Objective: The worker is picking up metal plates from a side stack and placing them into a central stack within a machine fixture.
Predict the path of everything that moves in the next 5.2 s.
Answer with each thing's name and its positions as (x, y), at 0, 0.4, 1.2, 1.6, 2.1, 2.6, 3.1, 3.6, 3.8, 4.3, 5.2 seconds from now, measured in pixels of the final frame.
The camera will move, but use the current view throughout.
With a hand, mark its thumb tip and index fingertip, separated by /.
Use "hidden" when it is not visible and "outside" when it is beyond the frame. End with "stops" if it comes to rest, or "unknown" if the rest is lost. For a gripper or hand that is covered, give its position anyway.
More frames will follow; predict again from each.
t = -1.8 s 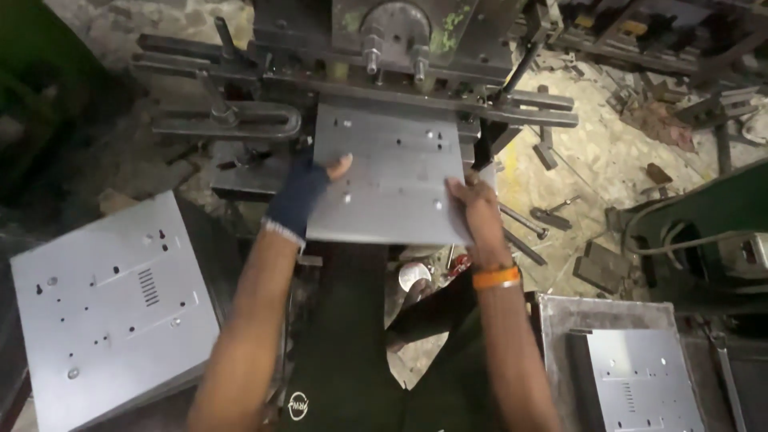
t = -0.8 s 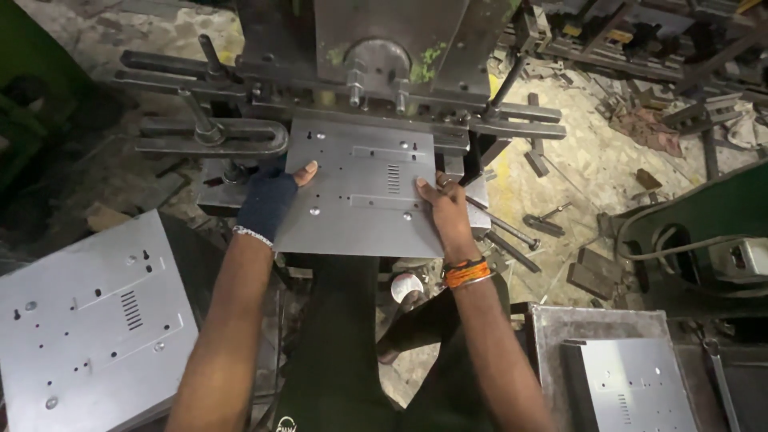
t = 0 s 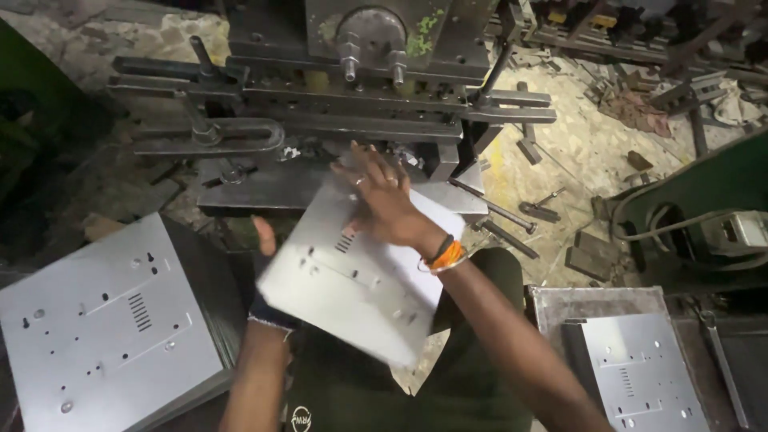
perforated square metal plate: (360, 262) (369, 210) (358, 180) (358, 175) (351, 239) (342, 262) stops
perforated square metal plate: (106, 332) (106, 332) (106, 332) (106, 332) (106, 332) (96, 338) (65, 336) (324, 281) (365, 219) (357, 178) (356, 184)
left hand: (313, 256)/(330, 244) (323, 212)/(333, 210) (300, 156)/(297, 155) (303, 170)/(293, 176) (286, 249)/(270, 233) (42, 352)/(2, 378) outside/(6, 398) (224, 297)/(220, 273) (302, 222)/(309, 202) (311, 171)/(298, 159) (288, 181)/(318, 181)
right hand: (350, 238)/(333, 172) (417, 191)/(455, 161) (415, 173)/(412, 166) (418, 175)/(417, 166) (410, 244)/(413, 233) (198, 329)/(217, 289) (122, 372)/(150, 312) (382, 280)/(381, 253) (422, 224)/(420, 217) (414, 176)/(417, 172) (398, 184)/(421, 177)

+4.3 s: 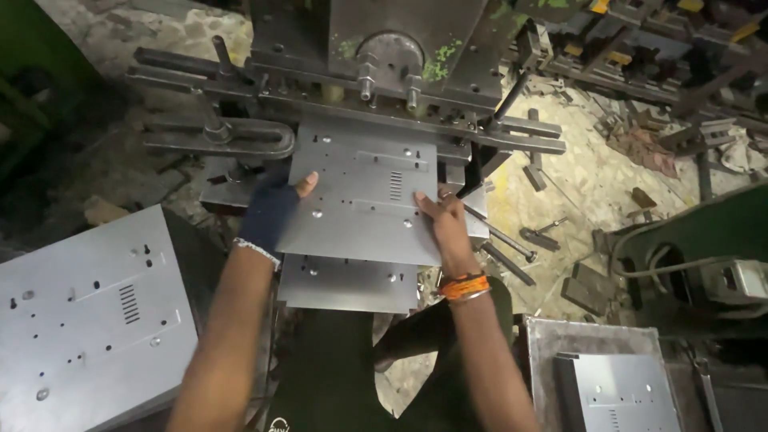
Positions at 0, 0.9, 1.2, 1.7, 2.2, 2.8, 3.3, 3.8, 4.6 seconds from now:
perforated square metal plate: (364, 190) (362, 196) (353, 288) (378, 236) (371, 197) (364, 195) (331, 247) stops
perforated square metal plate: (91, 322) (91, 322) (91, 322) (91, 322) (91, 322) (91, 322) (91, 322) (53, 319) (378, 194)
left hand: (319, 178)/(307, 165) (295, 186)/(325, 189) (304, 261)/(324, 257) (334, 223)/(343, 220) (321, 168)/(319, 164) (319, 162)/(306, 159) (86, 276)/(72, 272) outside (331, 203)/(326, 188)
right hand: (420, 193)/(424, 189) (404, 200)/(428, 194) (348, 249)/(340, 192) (433, 229)/(445, 215) (436, 194)/(432, 187) (427, 190)/(426, 182) (263, 269)/(271, 266) (67, 356)/(129, 290) (431, 200)/(439, 213)

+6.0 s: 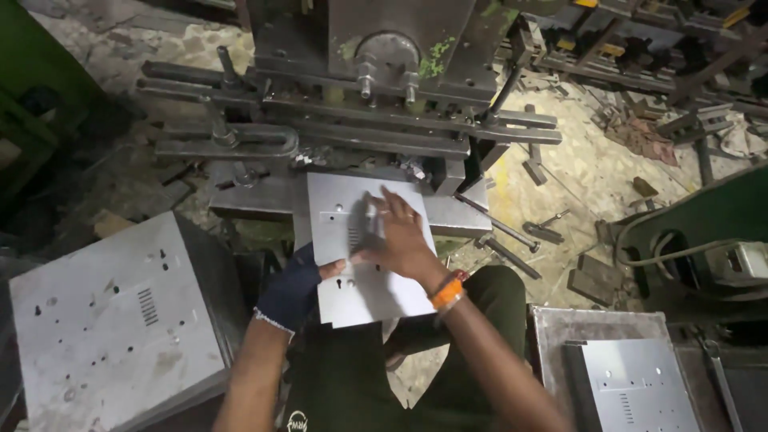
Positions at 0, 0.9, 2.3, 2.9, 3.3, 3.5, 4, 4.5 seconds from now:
perforated square metal plate: (372, 250) (367, 185) (359, 252) stops
perforated square metal plate: (114, 326) (114, 326) (77, 325) (366, 210) (374, 176) (372, 178) (376, 203) (377, 252)
left hand: (341, 265)/(347, 243) (312, 170)/(312, 170) (18, 312)/(31, 352) (315, 226)/(313, 215) (324, 173)/(320, 176) (323, 175)/(317, 182) (293, 192)/(318, 192) (335, 266)/(336, 242)
right hand: (357, 263)/(366, 195) (422, 171)/(431, 167) (111, 331)/(157, 279) (427, 214)/(424, 203) (428, 176)/(429, 183) (431, 178)/(438, 175) (409, 190)/(428, 198) (359, 253)/(369, 200)

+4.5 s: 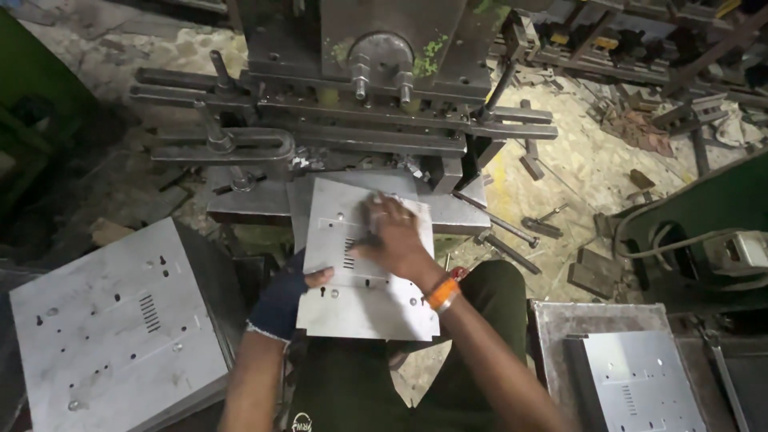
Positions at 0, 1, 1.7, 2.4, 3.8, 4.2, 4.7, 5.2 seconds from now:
perforated square metal plate: (368, 258) (363, 188) (348, 246) (359, 275) stops
perforated square metal plate: (116, 334) (116, 334) (116, 334) (89, 338) (363, 183) (359, 189) (342, 240) (352, 267)
left hand: (327, 273)/(328, 249) (305, 178)/(303, 178) (216, 223)/(209, 215) (35, 317)/(37, 353) (312, 175)/(305, 167) (302, 179)/(301, 177) (289, 237)/(299, 217) (282, 263)/(305, 255)
right hand: (351, 260)/(359, 205) (417, 175)/(414, 173) (352, 210)/(360, 186) (110, 339)/(147, 281) (416, 175)/(417, 173) (413, 178)/(415, 173) (366, 211)/(366, 182) (371, 238)/(391, 198)

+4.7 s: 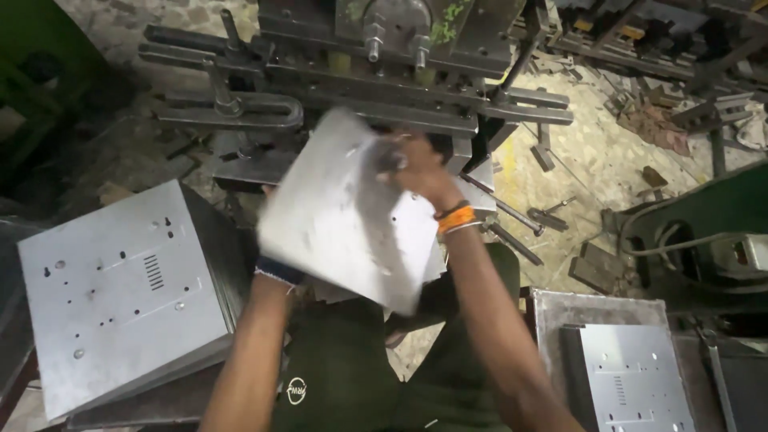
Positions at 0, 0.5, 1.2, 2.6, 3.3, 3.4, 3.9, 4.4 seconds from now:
perforated square metal plate: (350, 210) (358, 237) (382, 158) (335, 216) (363, 238) stops
perforated square metal plate: (122, 292) (122, 292) (122, 292) (122, 292) (104, 283) (95, 282) (259, 236) (384, 160)
left hand: (298, 203)/(308, 185) (289, 228)/(312, 223) (328, 154)/(325, 167) (207, 189)/(203, 177) (11, 276)/(25, 301) (13, 277)/(45, 305) (183, 248)/(184, 237) (340, 149)/(336, 142)
right hand: (376, 183)/(378, 153) (379, 210)/(402, 171) (434, 142)/(440, 152) (379, 168)/(388, 146) (120, 280)/(156, 236) (114, 278)/(141, 233) (315, 225)/(315, 201) (442, 158)/(447, 142)

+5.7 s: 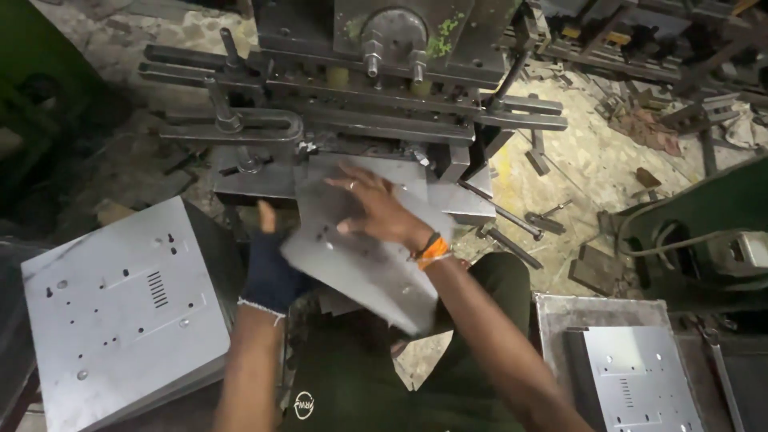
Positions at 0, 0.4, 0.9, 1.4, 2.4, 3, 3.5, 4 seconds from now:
perforated square metal plate: (366, 246) (370, 212) (375, 167) (368, 173) (347, 223) stops
perforated square metal plate: (124, 310) (124, 310) (124, 310) (124, 310) (126, 298) (121, 298) (216, 263) (386, 178)
left hand: (262, 204)/(321, 206) (326, 243)/(330, 230) (323, 167)/(320, 172) (312, 169)/(313, 168) (46, 308)/(33, 335) (53, 305)/(36, 327) (101, 290)/(94, 275) (335, 185)/(332, 174)
right hand: (339, 234)/(330, 181) (417, 210)/(440, 185) (435, 168)/(439, 159) (426, 171)/(433, 161) (133, 301)/(184, 257) (126, 306)/(165, 256) (279, 252)/(271, 229) (438, 184)/(436, 171)

